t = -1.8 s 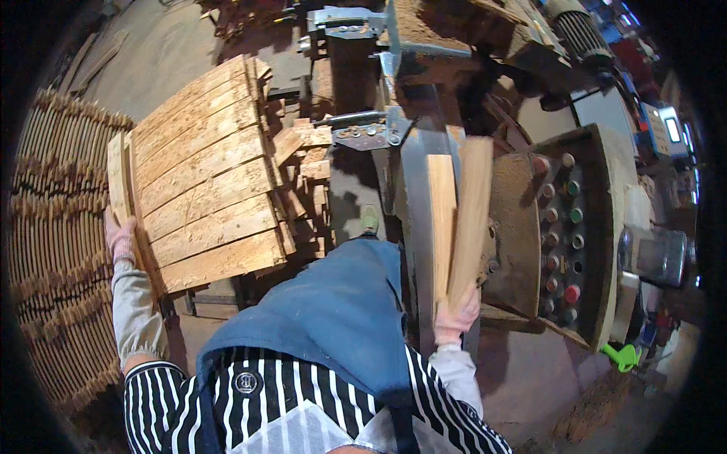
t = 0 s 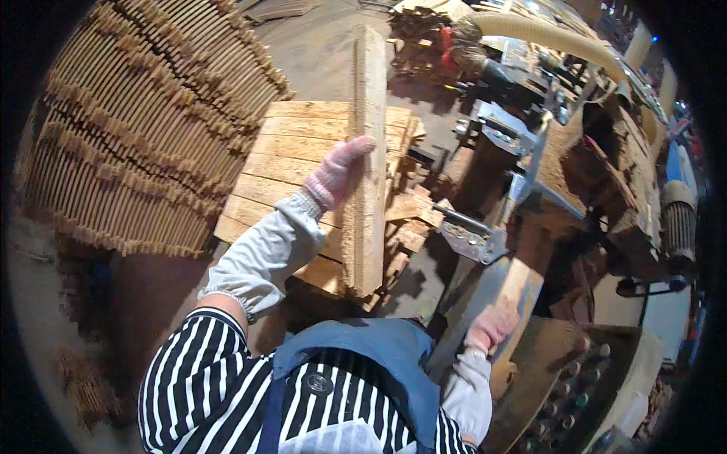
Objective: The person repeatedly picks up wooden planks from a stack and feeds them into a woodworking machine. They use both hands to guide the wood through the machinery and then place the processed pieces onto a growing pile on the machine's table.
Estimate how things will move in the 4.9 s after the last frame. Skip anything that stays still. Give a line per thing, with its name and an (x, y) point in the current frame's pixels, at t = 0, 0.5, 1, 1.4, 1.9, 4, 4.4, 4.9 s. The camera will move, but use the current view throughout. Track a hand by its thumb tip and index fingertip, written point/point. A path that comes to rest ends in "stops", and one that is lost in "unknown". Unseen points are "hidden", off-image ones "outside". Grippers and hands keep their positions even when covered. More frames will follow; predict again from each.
wooden plank: (511, 295) (544, 252) hidden hidden hidden hidden hidden hidden
wooden plank: (370, 161) (487, 265) (527, 305) (525, 254) (485, 333) (525, 246) hidden hidden
wooden plank: (353, 170) (478, 267) (514, 310) (534, 311) hidden hidden hidden hidden
pair of wooden planks: (239, 233) (239, 233) (257, 239) (269, 244) (282, 248) (477, 337) (502, 316) (507, 278)
pair of wooden planks: hidden hidden hidden hidden (308, 199) (317, 175) (320, 155) (455, 202)
left hand: (365, 140)/(381, 142) (468, 240)/(464, 206) (374, 203)/(358, 194) (386, 224)/(376, 214) (243, 230)/(246, 231) (298, 170)/(297, 169) (320, 142)/(313, 145) (461, 235)/(446, 224)
right hand: (506, 306)/(517, 297) (436, 350)/(469, 341) (472, 363)/(498, 371) (492, 321)/(519, 318) (431, 393)/(454, 390) (437, 387)/(463, 388) (471, 354)/(490, 346) (442, 309)/(478, 283)

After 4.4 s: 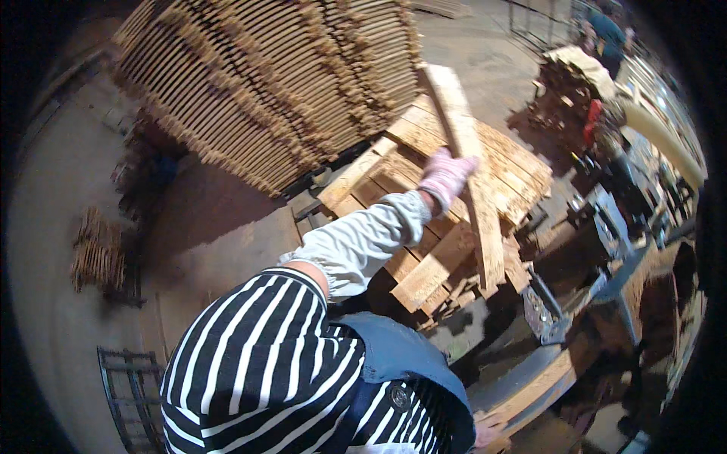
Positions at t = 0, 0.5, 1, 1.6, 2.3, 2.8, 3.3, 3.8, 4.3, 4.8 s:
pair of wooden planks: (532, 395) (561, 363) hidden hidden hidden hidden hidden hidden hidden hidden
pair of wooden planks: (466, 170) (555, 273) (503, 402) (517, 411) (500, 405) (546, 378) hidden hidden hidden hidden
pair of wooden planks: (500, 170) (500, 170) (465, 171) (485, 160) (496, 165) (567, 201) (570, 327) (566, 376) (585, 341) (562, 375)
wooden plank: (505, 148) (505, 148) (505, 148) (505, 148) (505, 148) (505, 148) (505, 148) (500, 139) (434, 120) (414, 136)
wooden plank: (358, 173) (358, 173) (358, 173) (358, 173) (358, 173) (358, 173) (358, 173) (358, 173) (380, 170) (403, 167)
left hand: (477, 159)/(466, 158) (552, 305)/(541, 289) (438, 160)/(434, 162) (461, 137)/(453, 137) (507, 163)/(494, 156) (564, 227)/(555, 208) (561, 318)/(574, 284) (479, 135)/(491, 124) (416, 144)/(403, 123) (410, 159)/(394, 141)
right hand: (486, 416)/(505, 417) (494, 362)/(536, 354) (436, 428)/(462, 445) (452, 426)/(469, 447) (445, 425)/(462, 438) (525, 382)/(540, 385) (477, 391)/(512, 400) (487, 404)/(509, 424) (499, 389)/(525, 401) (483, 407)/(498, 413)

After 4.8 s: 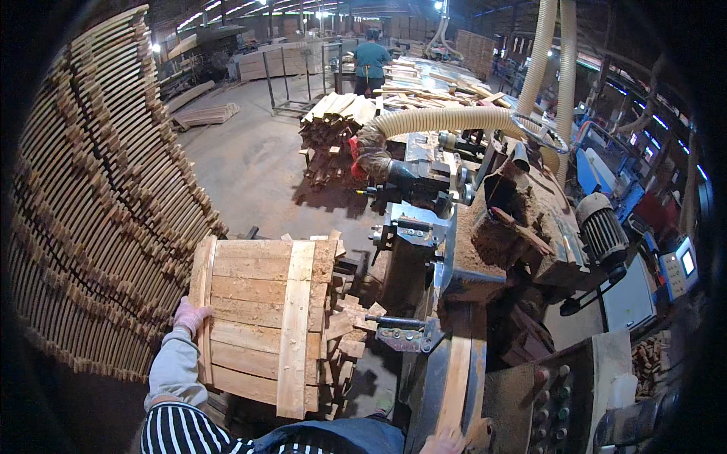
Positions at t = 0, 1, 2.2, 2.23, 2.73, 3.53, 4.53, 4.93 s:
wooden plank: (199, 289) (439, 413) (438, 425) (439, 427) (459, 377) hidden hidden hidden
wooden plank: (206, 323) (429, 415) hidden hidden hidden hidden hidden hidden
wooden plank: (295, 329) (295, 329) (224, 392) (225, 392) (246, 383) (433, 435) (449, 394) (449, 384)
pair of wooden planks: hidden (243, 365) (243, 365) (243, 365) (243, 365) (243, 365) (245, 352) (246, 336)
left hand: (207, 310)/(187, 299) (349, 332)/(321, 297) (189, 372)/(200, 372) (190, 374)/(202, 373) (214, 367)/(210, 363) (244, 343)/(237, 339) (211, 336)/(218, 338) (224, 327)/(226, 329)
right hand: (432, 431)/(448, 424) outside outside outside (438, 387)/(452, 374) outside outside/(450, 448) (428, 441)/(449, 434)

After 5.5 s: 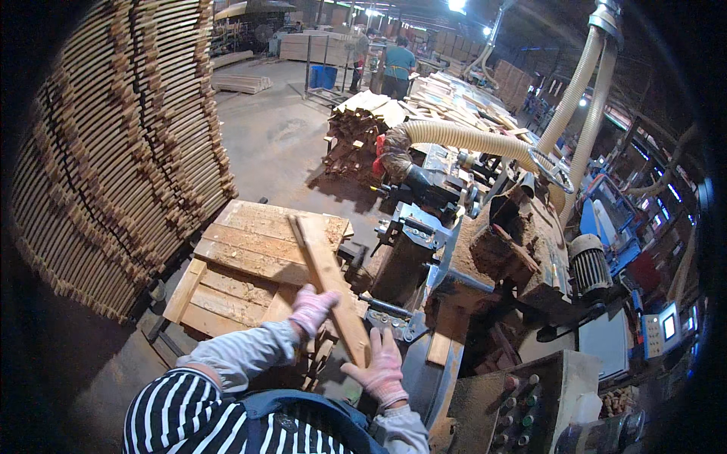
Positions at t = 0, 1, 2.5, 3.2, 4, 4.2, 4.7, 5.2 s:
pair of wooden planks: (329, 289) (464, 340) (425, 387) (449, 335) hidden hidden hidden hidden
pair of wooden planks: (256, 261) (260, 261) (271, 261) (346, 268) (422, 419) (454, 376) (426, 373) (432, 366)
pair of wooden planks: (273, 221) (273, 221) (273, 221) (273, 221) (285, 230) (301, 235) (298, 230) (289, 232)
left hand: (336, 296)/(326, 295) (242, 259)/(241, 262) (257, 250)/(257, 248) (342, 261)/(338, 260) (284, 226)/(286, 211) (288, 219)/(298, 205) (271, 238)/(290, 206) (268, 248)/(275, 224)
right hand: (348, 366)/(378, 330) (422, 392)/(455, 392) (389, 442)/(414, 439) (418, 360)/(436, 354) outside (413, 422)/(444, 426) (393, 429)/(425, 423) (410, 415)/(435, 410)

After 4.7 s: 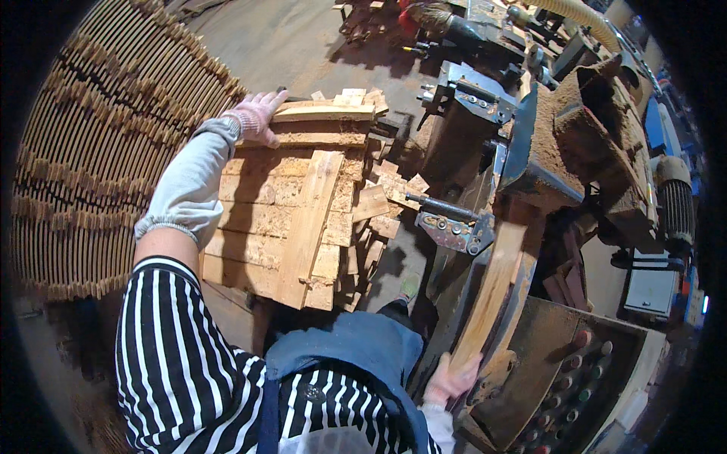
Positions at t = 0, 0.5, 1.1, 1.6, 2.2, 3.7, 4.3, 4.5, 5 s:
pair of wooden planks: (488, 295) (496, 285) (509, 263) hidden hidden hidden hidden hidden hidden
pair of wooden planks: (307, 117) (293, 123) (442, 266) (478, 359) (509, 267) hidden hidden hidden hidden
wooden plank: (310, 227) (310, 227) (310, 227) (318, 189) (194, 178) (476, 305) (541, 270) (543, 233) (462, 356)
wooden plank: (124, 334) (124, 334) (124, 334) (124, 334) (192, 200) (458, 299) (503, 285) (521, 298) hidden
pair of wooden planks: hidden hidden hidden hidden (246, 300) (246, 300) (262, 271) (245, 260) (261, 240)
left hand: (270, 140)/(286, 92) (269, 155)/(273, 120) (487, 244)/(478, 209) (336, 226)/(300, 190) (202, 209)/(175, 190) (386, 247)/(362, 218) (245, 262)/(250, 259) (231, 257)/(237, 251) (252, 228)/(257, 230)
right hand: (446, 358)/(480, 355) (466, 343)/(492, 337) (425, 312)/(457, 271) (435, 395)/(465, 397) (471, 318)/(505, 312) (429, 373)/(457, 361) (472, 335)/(507, 337) (482, 305)/(517, 304) (428, 390)/(449, 392)

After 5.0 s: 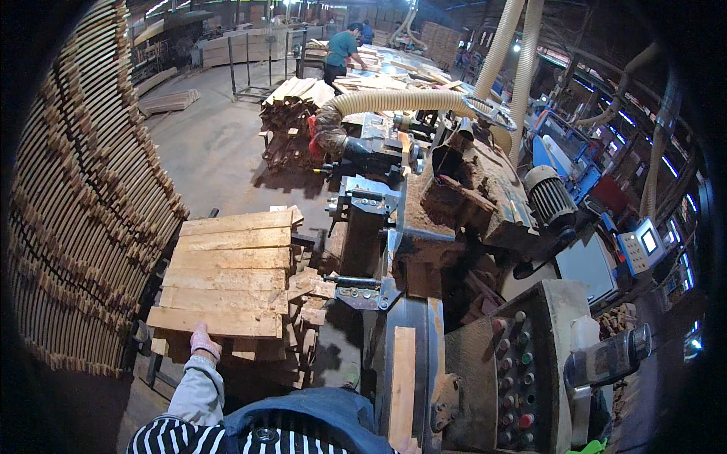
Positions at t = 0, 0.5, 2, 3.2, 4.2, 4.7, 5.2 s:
wooden plank: (402, 386) (414, 300) hidden hidden hidden hidden hidden
pair of wooden planks: (214, 322) (241, 294) (408, 292) hidden hidden hidden hidden
pair of wooden planks: (224, 289) hidden (216, 275) (381, 325) (399, 331) (413, 301) (411, 280)
pair of wooden planks: (235, 230) (235, 230) (235, 230) (235, 230) (242, 238) (232, 240) (323, 234)
left hand: (203, 319)/(206, 324) (230, 296)/(232, 296) (200, 277)/(201, 282) (322, 287)/(312, 279) (239, 237)/(230, 234) (227, 258)/(219, 243) (330, 235)/(329, 233)
right hand: (391, 433)/(410, 425) (400, 345)/(409, 333) (395, 359)/(425, 346) (377, 394)/(404, 374) (386, 391)/(415, 376) (399, 357)/(421, 347) (327, 330)/(361, 292)

